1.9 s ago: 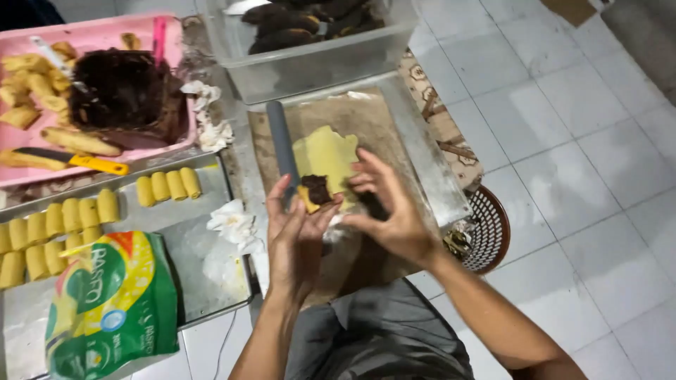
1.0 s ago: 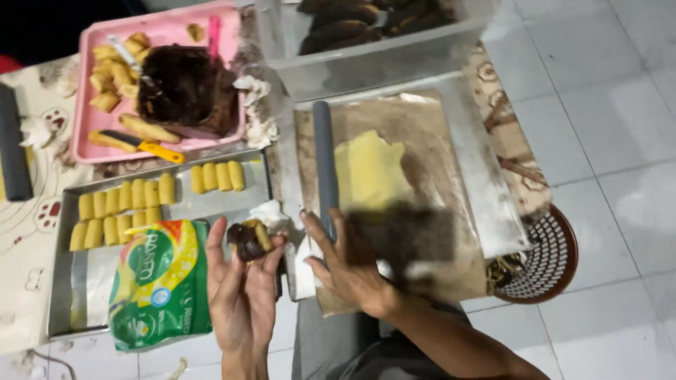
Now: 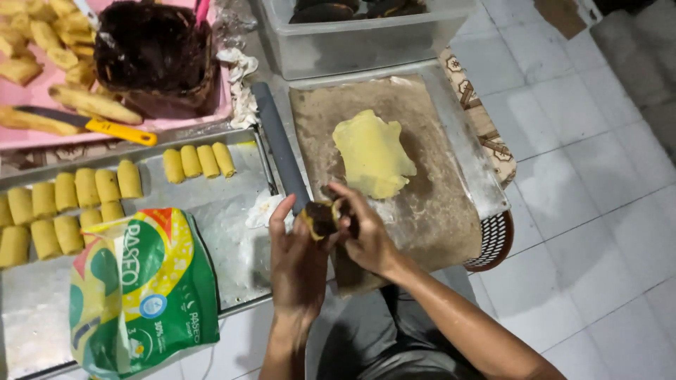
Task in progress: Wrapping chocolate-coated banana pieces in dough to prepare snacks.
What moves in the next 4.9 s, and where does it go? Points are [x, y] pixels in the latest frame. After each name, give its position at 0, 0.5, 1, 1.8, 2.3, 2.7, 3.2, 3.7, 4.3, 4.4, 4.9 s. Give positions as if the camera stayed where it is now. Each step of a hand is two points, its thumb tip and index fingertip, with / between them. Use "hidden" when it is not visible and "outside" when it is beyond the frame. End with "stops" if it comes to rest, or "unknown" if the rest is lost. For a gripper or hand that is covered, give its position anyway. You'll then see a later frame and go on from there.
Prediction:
chocolate-coated banana piece: [320, 218] [367, 187] [379, 197] [383, 151] [375, 146] [372, 144] [372, 146] [371, 145] [375, 149] stops
left hand: [309, 229]/[297, 193] [350, 197]/[331, 177] [371, 206]/[348, 179] [372, 160]/[370, 150] [372, 165]/[366, 154] [371, 164]/[357, 146] [371, 165]/[355, 143] [374, 164]/[356, 143] [300, 171]/[290, 145] [281, 178]/[271, 153] [328, 241]/[304, 203]
right hand: [345, 226]/[333, 183] [369, 209]/[388, 158] [372, 222]/[400, 178] [380, 167]/[410, 133] [380, 173]/[395, 132] [387, 154]/[388, 142] [385, 159]/[383, 142] [390, 153]/[383, 142] [395, 164]/[387, 146] [365, 191]/[354, 169] [267, 126]/[248, 82]

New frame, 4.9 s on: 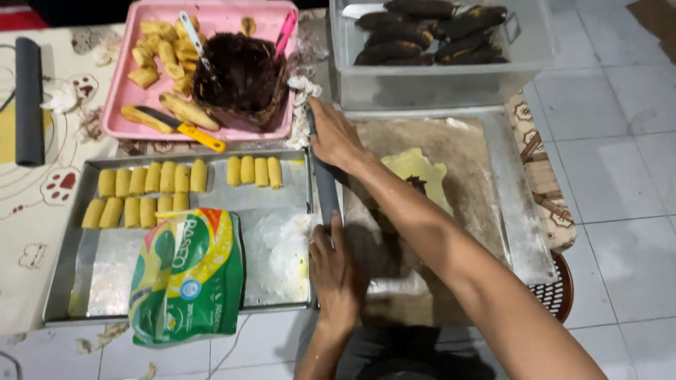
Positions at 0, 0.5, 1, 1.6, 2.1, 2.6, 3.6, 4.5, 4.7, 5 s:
gray rolling pin: [325, 185] [373, 172] [390, 182] [383, 196] [396, 183] [395, 184] [391, 187] [392, 202] stops
crumpled white tissue: [298, 237] [325, 229] [337, 246] [323, 235] [313, 227] stops
left hand: [350, 257]/[335, 216] [400, 273]/[382, 231] [414, 267]/[400, 236] [337, 234]/[342, 208] [412, 255]/[391, 212] [412, 255]/[392, 218] [402, 250]/[387, 211] [423, 199]/[416, 175] stops
right hand: [320, 138]/[311, 97] [367, 122]/[367, 95] [378, 126]/[385, 105] [375, 115]/[384, 102] [390, 118]/[397, 103] [385, 121]/[392, 109] [431, 202]/[431, 157] [437, 196]/[446, 189] [437, 196]/[444, 188] [437, 191]/[440, 186]

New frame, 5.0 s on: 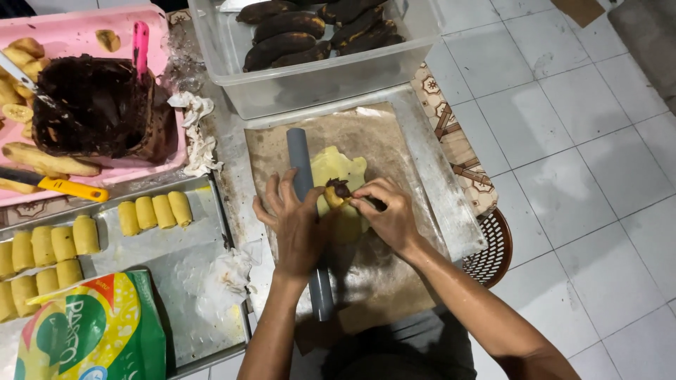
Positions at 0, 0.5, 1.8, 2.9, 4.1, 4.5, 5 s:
gray rolling pin: [311, 224] [306, 226] [304, 224] [297, 222] [307, 220] [299, 221] [294, 227]
left hand: [339, 212]/[325, 195] [337, 211]/[322, 193] [330, 213]/[322, 200] [325, 278]/[295, 238] [328, 263]/[294, 235] [326, 270]/[285, 237] [314, 283]/[285, 239]
right hand: [351, 201]/[353, 197] [349, 200]/[347, 198] [344, 203]/[338, 202] [272, 165]/[264, 145] [282, 170]/[293, 160] [272, 172]/[282, 161] [263, 175]/[285, 178]

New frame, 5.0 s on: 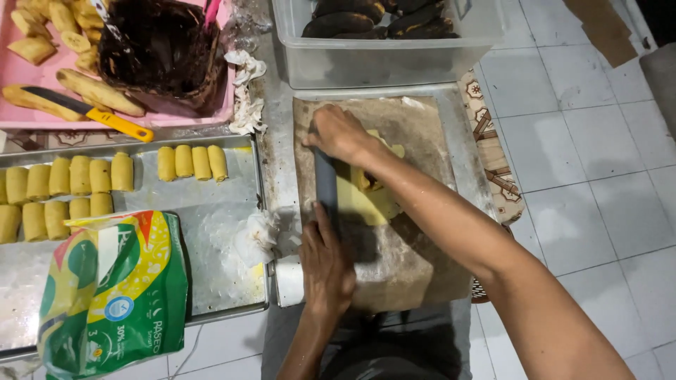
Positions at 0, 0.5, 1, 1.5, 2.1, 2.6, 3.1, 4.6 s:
gray rolling pin: [326, 198] [349, 211] [349, 206] [334, 200] [330, 201] [401, 214] [312, 196] [281, 206]
left hand: [335, 256]/[319, 207] [367, 266]/[343, 216] [365, 260]/[337, 217] [351, 244]/[316, 212] [338, 256]/[322, 209] [403, 298]/[385, 238] [334, 255]/[309, 212] [345, 225]/[322, 180]
right hand: [305, 143]/[326, 150] [342, 151]/[339, 146] [341, 151]/[339, 145] [322, 146]/[331, 141] [318, 146]/[325, 140] [394, 130]/[407, 133] [403, 138]/[391, 123] [331, 153]/[321, 157]

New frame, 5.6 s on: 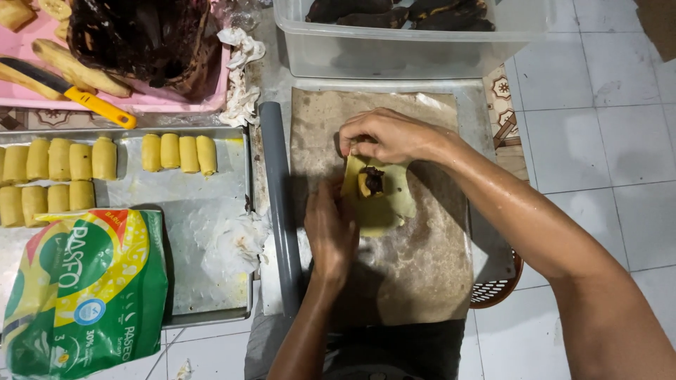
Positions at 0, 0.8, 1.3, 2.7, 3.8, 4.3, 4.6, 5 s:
gray rolling pin: [282, 209] [278, 197] [343, 199] [340, 197] [364, 266] [358, 245] [353, 238] [350, 231]
left hand: [349, 201]/[349, 180] [298, 252]/[277, 220] [365, 274]/[338, 234] [354, 264]/[321, 223] [334, 213]/[338, 168] [360, 161]/[362, 133] [364, 162]/[367, 133] [358, 161]/[364, 132]
right hand: [359, 151]/[352, 155] [283, 128]/[283, 114] [328, 125]/[343, 114] [325, 123]/[337, 114] [355, 280]/[376, 241] [349, 258]/[369, 224] [347, 256]/[364, 220] [339, 251]/[356, 217]

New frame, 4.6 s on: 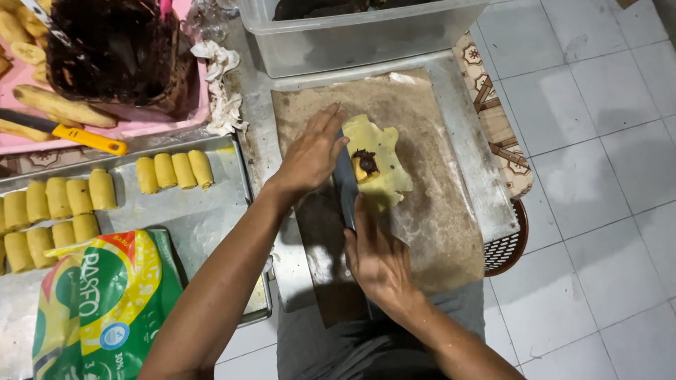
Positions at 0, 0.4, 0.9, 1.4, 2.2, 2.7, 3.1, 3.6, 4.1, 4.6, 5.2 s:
gray rolling pin: [350, 211] [346, 206] [343, 206] [344, 209] [342, 215] [358, 210] [355, 211] [349, 205] [346, 208] [347, 211] [334, 227]
left hand: [346, 140]/[344, 114] [340, 141]/[341, 113] [333, 140]/[339, 116] [339, 138]/[336, 126] [321, 151]/[310, 119] [347, 143]/[344, 126] [349, 139]/[351, 120] [339, 139]/[346, 124] [330, 143]/[335, 132] [342, 140]/[331, 121] [330, 163]/[343, 139]
right hand: [348, 232]/[357, 194] [340, 229]/[349, 193] [336, 233]/[345, 205] [355, 229]/[349, 202] [346, 246]/[352, 222] [359, 250]/[362, 207] [358, 239]/[362, 201] [351, 234]/[351, 199] [351, 237]/[345, 203] [351, 245]/[344, 211] [344, 265]/[342, 233]

